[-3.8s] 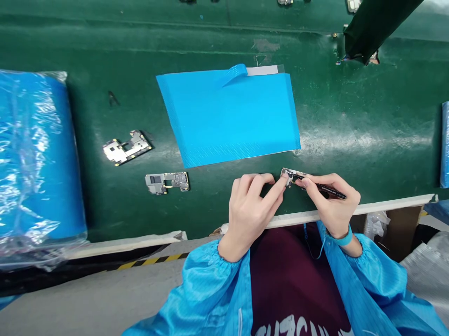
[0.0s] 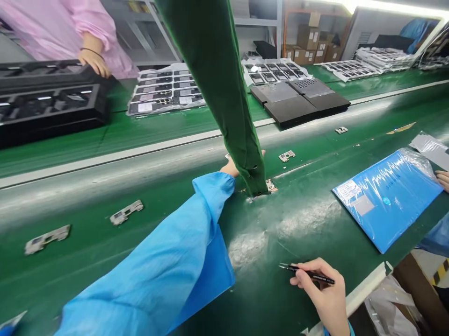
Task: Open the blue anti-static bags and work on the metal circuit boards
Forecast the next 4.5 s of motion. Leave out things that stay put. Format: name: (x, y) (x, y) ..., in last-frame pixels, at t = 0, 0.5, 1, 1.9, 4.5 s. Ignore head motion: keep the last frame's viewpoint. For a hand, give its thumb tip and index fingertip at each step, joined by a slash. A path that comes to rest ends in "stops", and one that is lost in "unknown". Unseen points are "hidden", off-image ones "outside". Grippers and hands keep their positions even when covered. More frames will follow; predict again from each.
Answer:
black tweezers: (307, 273) (308, 273) (309, 273) (323, 263) hidden
metal circuit board: (287, 156) (291, 152) (286, 183) (269, 290) (244, 309)

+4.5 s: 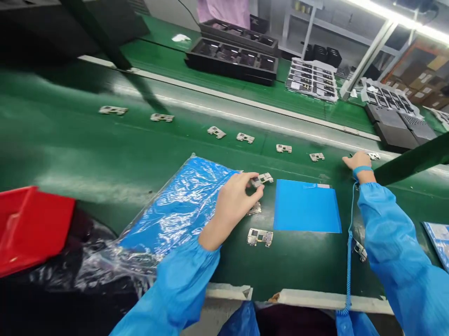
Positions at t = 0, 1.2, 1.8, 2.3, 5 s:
metal circuit board: (263, 179) hidden (257, 171) stops
metal circuit board: (284, 148) (291, 152) (293, 173) stops
metal circuit board: (317, 157) (320, 160) (340, 189) stops
left hand: (258, 186)/(258, 178) (289, 154)/(289, 150) (289, 173)/(288, 172) (319, 206)/(325, 194) unknown

